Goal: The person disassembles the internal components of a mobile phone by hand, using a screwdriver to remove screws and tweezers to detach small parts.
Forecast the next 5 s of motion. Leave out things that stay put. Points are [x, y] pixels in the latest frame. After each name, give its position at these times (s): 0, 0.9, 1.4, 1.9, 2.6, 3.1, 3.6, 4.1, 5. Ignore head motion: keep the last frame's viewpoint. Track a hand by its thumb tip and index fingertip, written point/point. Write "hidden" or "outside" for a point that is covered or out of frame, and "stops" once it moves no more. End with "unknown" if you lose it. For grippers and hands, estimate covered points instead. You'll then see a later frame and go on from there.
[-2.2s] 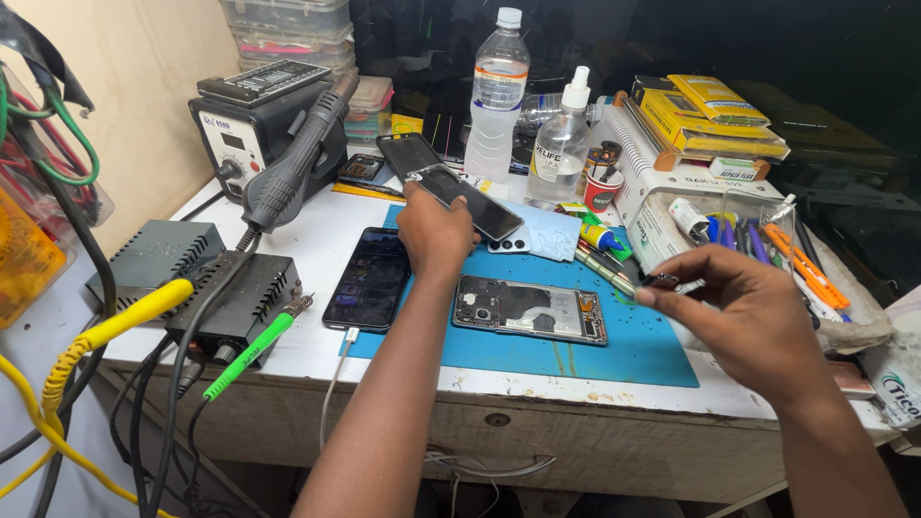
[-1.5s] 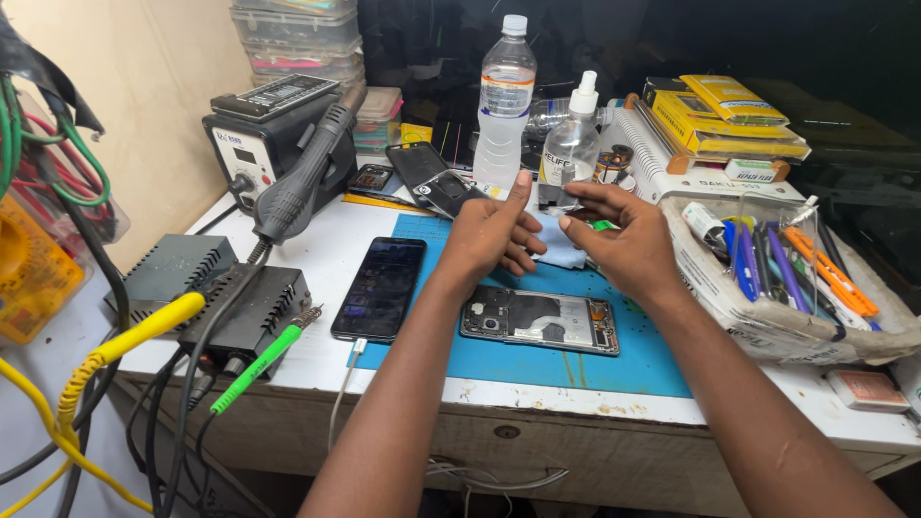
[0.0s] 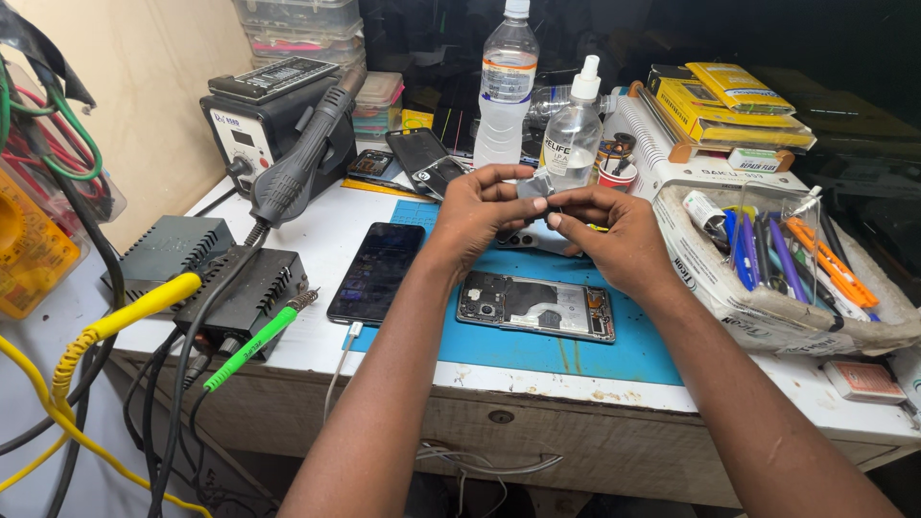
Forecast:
black phone back cover with silver rim: [448, 180] [448, 180] [448, 180] [448, 180] [500, 205] [529, 200] [541, 203] [529, 229] [615, 220]
small grey flex piece: [535, 187] [531, 214] [480, 174] [472, 193] hidden hidden hidden hidden hidden
white and yellow paper sleeve: hidden hidden hidden hidden hidden hidden [491, 187] [448, 128] [560, 165]
left hand: [543, 206]/[534, 173] [541, 222]/[536, 208] [463, 174]/[463, 164] [461, 197]/[453, 186] [487, 176]/[478, 191] [504, 177]/[505, 194] [478, 146]/[478, 166] [416, 108]/[419, 128] [542, 169]/[533, 165]
right hand: [554, 222]/[551, 202] [552, 224]/[545, 206] [591, 194]/[582, 186] [583, 203]/[580, 194] [548, 251]/[554, 217] [568, 223]/[566, 208] [570, 229]/[570, 218] [579, 236]/[582, 229] [588, 191]/[623, 163]

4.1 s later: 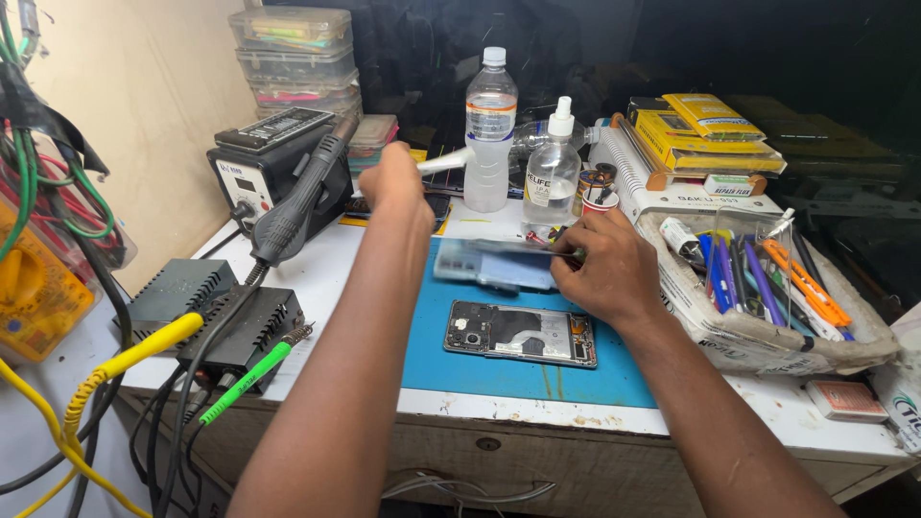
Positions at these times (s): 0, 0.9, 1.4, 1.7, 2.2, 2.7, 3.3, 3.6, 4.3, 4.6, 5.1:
black phone back cover with silver rim: [501, 259] [554, 254] [554, 254] [554, 254] [554, 254] [554, 254] [510, 251] [504, 241] stops
white and yellow paper sleeve: [439, 163] [543, 193] [502, 226] [482, 228] [454, 192] [414, 180] stops
left hand: [405, 148]/[410, 165] [521, 200]/[515, 195] [455, 164]/[514, 166] [422, 184]/[484, 187] [438, 181]/[447, 183] [478, 165]/[482, 187] [470, 193]/[464, 201] [462, 190]/[459, 203] [444, 166]/[446, 185] [444, 234]/[447, 238] [433, 271]/[447, 261]
right hand: [560, 262]/[563, 255] [563, 219]/[591, 194] [532, 268]/[528, 241] [524, 267]/[524, 211] [564, 225]/[575, 196] [573, 222]/[574, 212] [530, 290]/[538, 257] [531, 269]/[540, 257] [522, 356]/[523, 294] [530, 344]/[521, 275] [535, 345]/[527, 279]

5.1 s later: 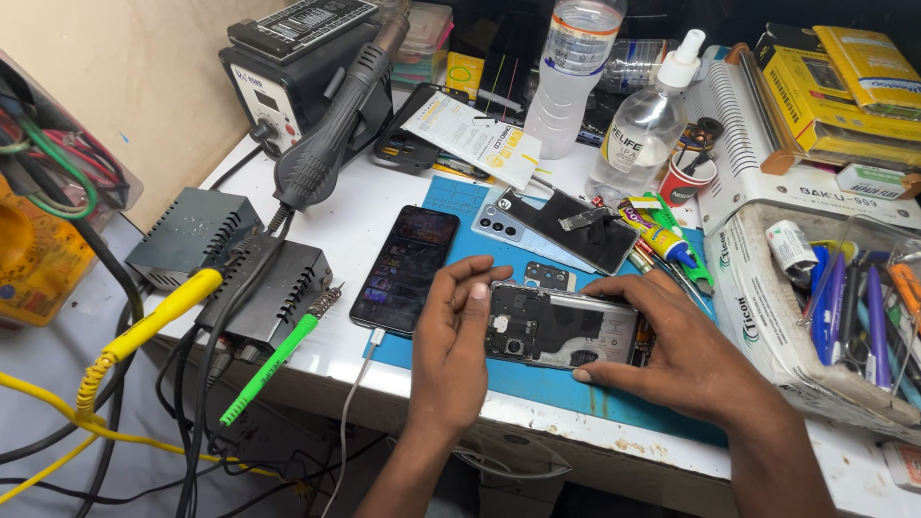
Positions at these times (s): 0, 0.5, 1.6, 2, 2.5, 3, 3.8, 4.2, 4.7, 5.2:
opened phone with exposed internals: [564, 329] [569, 332] [570, 336] [567, 337] [559, 341] [559, 341] [549, 341] [572, 335] [576, 350] [576, 356]
left hand: [478, 283]/[494, 262] [511, 291]/[516, 281] [510, 284]/[507, 269] [509, 287]/[504, 272] [506, 289]/[505, 268] [497, 288]/[500, 271] [466, 277]/[489, 267] [557, 364]/[510, 274] [574, 389]/[533, 288] [579, 397]/[529, 296]
right hand: [584, 379]/[586, 291] [584, 379]/[594, 299] [587, 381]/[595, 299] [587, 386]/[591, 301] [577, 414]/[579, 395] [539, 392]/[543, 377] [515, 244]/[518, 235] [645, 340]/[640, 310] [711, 257]/[694, 237] [678, 196]/[673, 188]

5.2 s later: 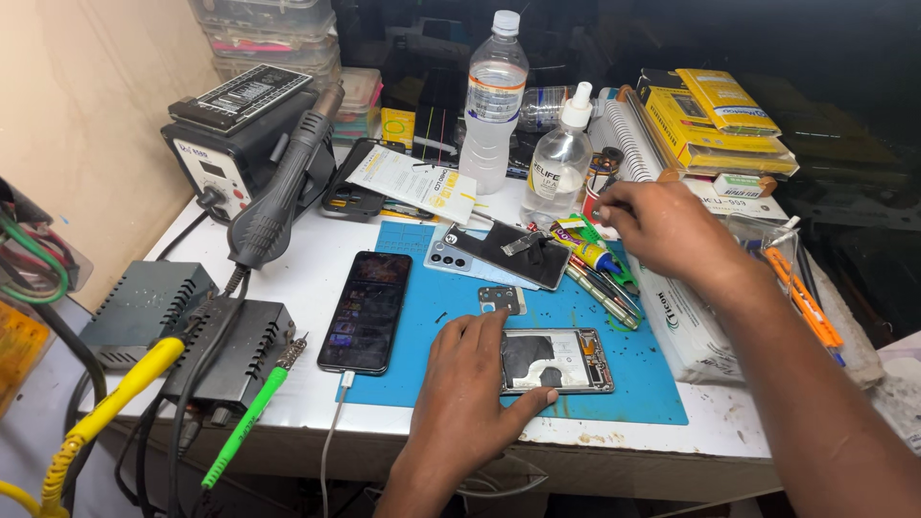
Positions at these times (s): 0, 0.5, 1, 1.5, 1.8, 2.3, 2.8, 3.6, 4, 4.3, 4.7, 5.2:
red precision screwdriver: hidden hidden [551, 240] [550, 240] [561, 228] [661, 280] [579, 298] [554, 311] [539, 313] [529, 310] [531, 316] [547, 306]
left hand: [550, 397]/[494, 315] [556, 394]/[500, 315] [558, 397]/[500, 321] [559, 400]/[503, 319] [559, 402]/[504, 321] [535, 408]/[484, 307] [531, 400]/[494, 315] stops
right hand: [605, 215]/[601, 209] [584, 247]/[583, 243] [568, 259]/[576, 248] [569, 259]/[575, 245] [575, 249]/[587, 242] [652, 291]/[710, 248] [566, 315]/[614, 266] [538, 333]/[571, 284] [522, 340]/[550, 280] [529, 333]/[529, 279] [513, 342]/[532, 294] [537, 330]/[558, 283]

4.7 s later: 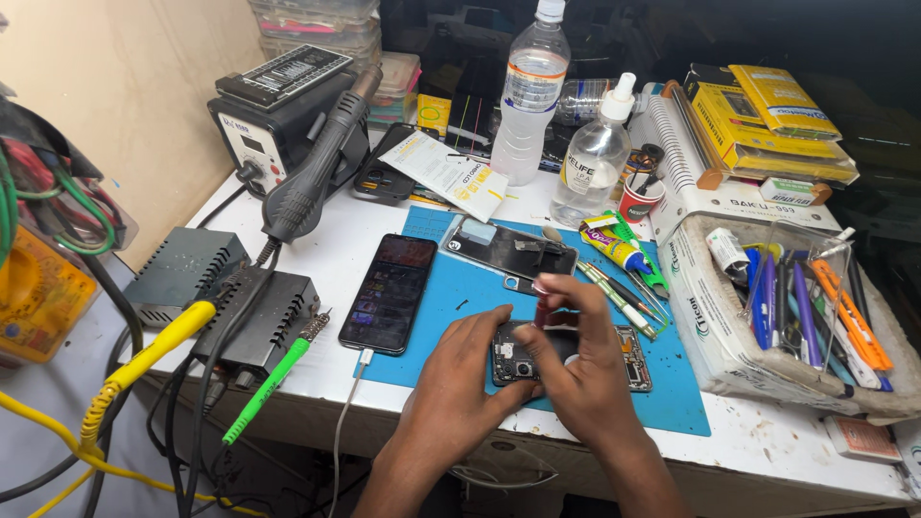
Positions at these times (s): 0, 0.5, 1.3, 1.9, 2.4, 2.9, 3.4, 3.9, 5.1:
red precision screwdriver: [543, 308] [561, 299] [559, 307] [556, 306] [579, 305] [598, 297] [584, 298] [591, 300] [657, 324]
black motherboard cover with graphite sheet: [518, 353] [518, 353] [518, 353] [518, 353] [518, 353] [518, 353] [518, 353] [527, 347] [511, 243]
left hand: [534, 390]/[501, 307] [538, 392]/[500, 311] [539, 393]/[501, 307] [538, 392]/[500, 309] [533, 400]/[499, 303] [531, 391]/[484, 290] [531, 392]/[496, 313] [531, 397]/[503, 321] [544, 392]/[496, 308]
right hand: [523, 333]/[546, 285] [549, 323]/[574, 276] [554, 316]/[572, 273] [568, 311]/[576, 268] [562, 320]/[612, 274] [586, 303]/[636, 264] [571, 307]/[614, 267] [578, 307]/[625, 265] [654, 319]/[705, 293]

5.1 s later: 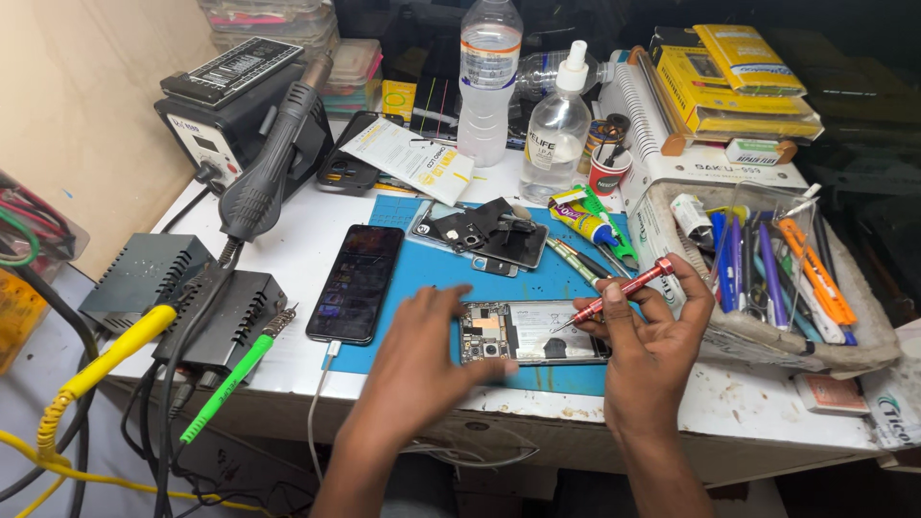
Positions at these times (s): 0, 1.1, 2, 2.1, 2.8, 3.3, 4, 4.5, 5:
opened phone with exposed internals: [532, 332] [532, 326] [534, 328] [536, 327] [533, 321] [535, 316] [539, 316] [524, 316] [496, 313]
red precision screwdriver: [619, 294] [612, 293] [612, 298] [612, 299] [596, 298] [593, 298] [593, 297] [601, 297] [663, 270]
left hand: [509, 368]/[460, 289] [490, 374]/[466, 289] [487, 374]/[469, 291] [488, 376]/[471, 289] [474, 329]/[466, 280] [471, 320]/[466, 286] [478, 316]/[471, 293] [457, 312]/[452, 291] [490, 320]/[414, 256]
right hand: [614, 289]/[666, 259] [607, 291]/[661, 253] [614, 291]/[659, 252] [613, 292]/[655, 253] [593, 293]/[627, 257] [587, 295]/[622, 261] [588, 297]/[622, 260] [595, 299]/[637, 256] [651, 272]/[729, 241]

